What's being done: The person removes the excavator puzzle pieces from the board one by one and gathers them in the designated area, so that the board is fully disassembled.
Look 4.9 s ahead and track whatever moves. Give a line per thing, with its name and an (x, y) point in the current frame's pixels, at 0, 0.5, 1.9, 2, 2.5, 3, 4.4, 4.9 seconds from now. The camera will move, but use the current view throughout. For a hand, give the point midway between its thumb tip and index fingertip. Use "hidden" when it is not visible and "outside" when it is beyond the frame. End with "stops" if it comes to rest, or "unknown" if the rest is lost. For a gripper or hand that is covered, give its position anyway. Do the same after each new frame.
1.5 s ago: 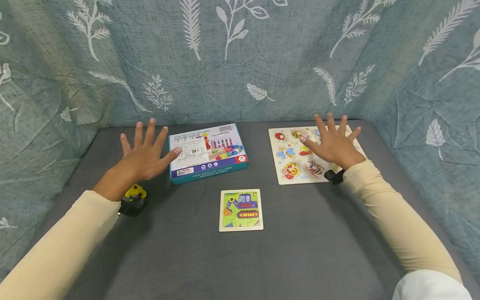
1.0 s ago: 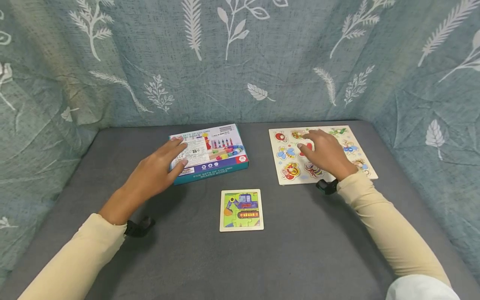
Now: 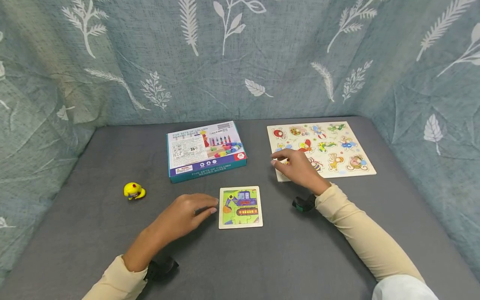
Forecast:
left hand: (209, 205) (222, 217) (228, 222) stops
right hand: (261, 159) (249, 173) (224, 187) (223, 188) (220, 191) stops

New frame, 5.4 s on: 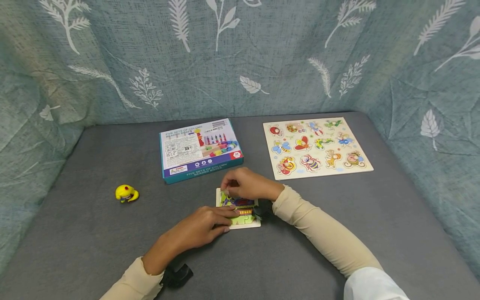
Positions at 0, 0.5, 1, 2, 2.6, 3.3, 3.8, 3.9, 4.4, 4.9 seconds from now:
green jigsaw corner piece with excavator arm: (225, 194) (231, 192) (242, 187) (264, 186) (267, 191) (268, 193) (268, 195) (268, 195) (268, 195) hidden
left hand: (224, 224) (224, 224) (225, 223) (224, 224) (224, 223) (225, 224) (228, 221) (228, 221) (234, 219) (235, 222)
right hand: (216, 190) (221, 185) (231, 181) (252, 180) (254, 185) (254, 184) (246, 182) (244, 183) (235, 186) (228, 189)

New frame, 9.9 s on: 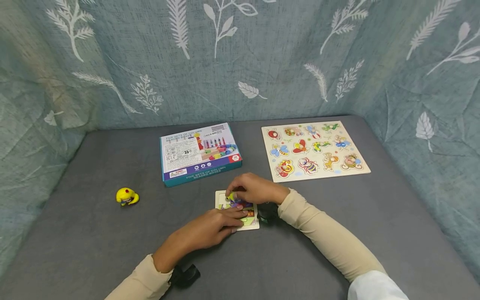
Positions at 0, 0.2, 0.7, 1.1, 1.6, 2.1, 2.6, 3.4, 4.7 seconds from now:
green and blue jigsaw edge piece: (234, 197) (235, 196) (242, 189) (248, 190) (258, 191) (267, 188) (275, 190) (282, 194) (284, 193)
right hand: (222, 194) (223, 193) (231, 186) (236, 185) (245, 185) (254, 183) (262, 184) (269, 189) (272, 187)

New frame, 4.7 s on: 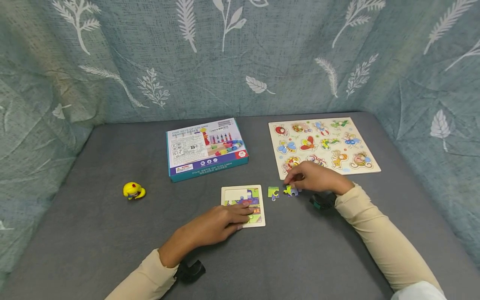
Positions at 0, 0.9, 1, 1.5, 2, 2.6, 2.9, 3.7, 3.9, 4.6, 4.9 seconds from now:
right hand: (278, 184) (278, 181) (277, 179) (265, 181) (252, 184) (243, 188) (242, 189) (239, 192) (239, 192) (237, 192) (237, 186)

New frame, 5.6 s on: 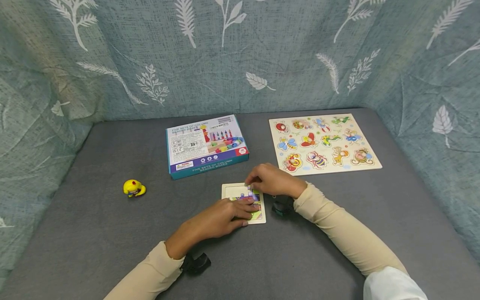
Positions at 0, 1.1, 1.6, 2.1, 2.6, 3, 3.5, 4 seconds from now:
jigsaw corner piece with blue cab window: (253, 191) (254, 190) (253, 190) (253, 189) (259, 187) (267, 184) (279, 183) (288, 186)
right hand: (239, 184) (239, 185) (239, 187) (240, 184) (245, 182) (251, 178) (264, 177) (273, 180)

